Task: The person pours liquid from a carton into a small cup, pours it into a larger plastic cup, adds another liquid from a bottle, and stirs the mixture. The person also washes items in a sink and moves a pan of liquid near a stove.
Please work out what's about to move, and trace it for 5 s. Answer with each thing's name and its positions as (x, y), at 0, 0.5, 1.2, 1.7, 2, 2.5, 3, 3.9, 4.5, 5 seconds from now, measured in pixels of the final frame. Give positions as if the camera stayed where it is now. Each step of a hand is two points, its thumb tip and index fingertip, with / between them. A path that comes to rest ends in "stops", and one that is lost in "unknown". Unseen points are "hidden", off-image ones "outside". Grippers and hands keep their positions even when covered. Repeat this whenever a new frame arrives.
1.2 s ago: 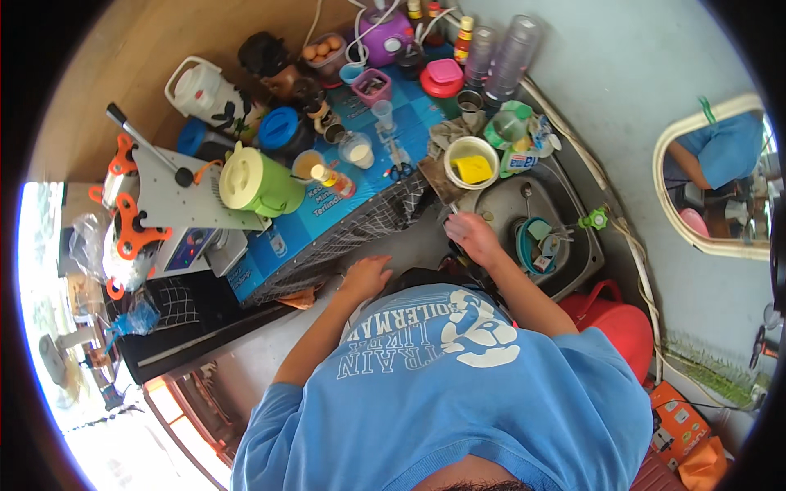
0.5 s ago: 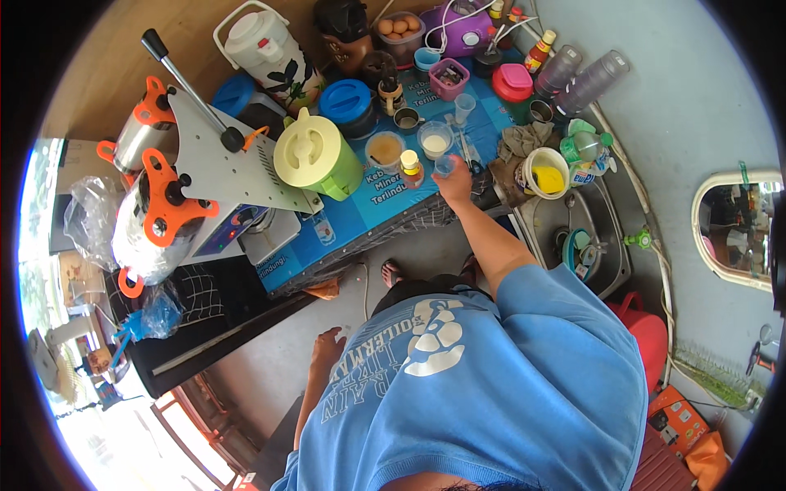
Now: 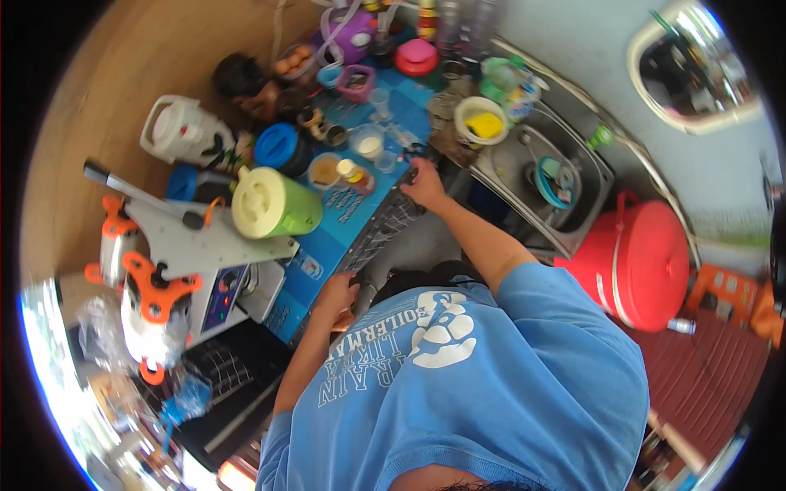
black wok with yellow liquid: hidden hidden hidden hidden hidden outside outside (649, 487) (652, 489) (669, 489)
left hand: (358, 284)/(355, 271) (413, 273)/(411, 269) (507, 294)/(509, 289) (557, 363)/(554, 355) (569, 383)/(569, 377) (602, 405)/(604, 398) (633, 433)/(631, 432) (625, 473)/(623, 473) (632, 473)/(630, 473) (659, 467)/(657, 468)
right hand: (404, 184)/(414, 157) (534, 322)/(533, 326) (521, 384)/(519, 386) (537, 420)/(525, 415) (610, 457)/(612, 457) (618, 476)/(621, 476) (612, 476)/(609, 470) (635, 456)/(631, 451) (633, 454)/(630, 451) (628, 455)/(620, 455)

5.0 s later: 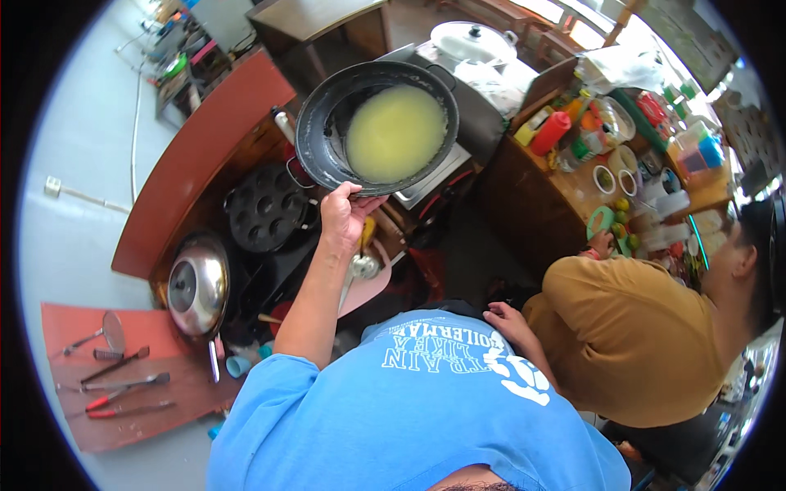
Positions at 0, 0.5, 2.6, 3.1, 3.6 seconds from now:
black wok with yellow liquid: (377, 128) (268, 206) (261, 190) stops
left hand: (354, 184)/(364, 180) (275, 253)/(281, 242) (412, 203)/(388, 200) (412, 202)/(386, 202) (397, 213)/(390, 197)
right hand: (484, 312)/(490, 303) (467, 317)/(478, 304) unknown

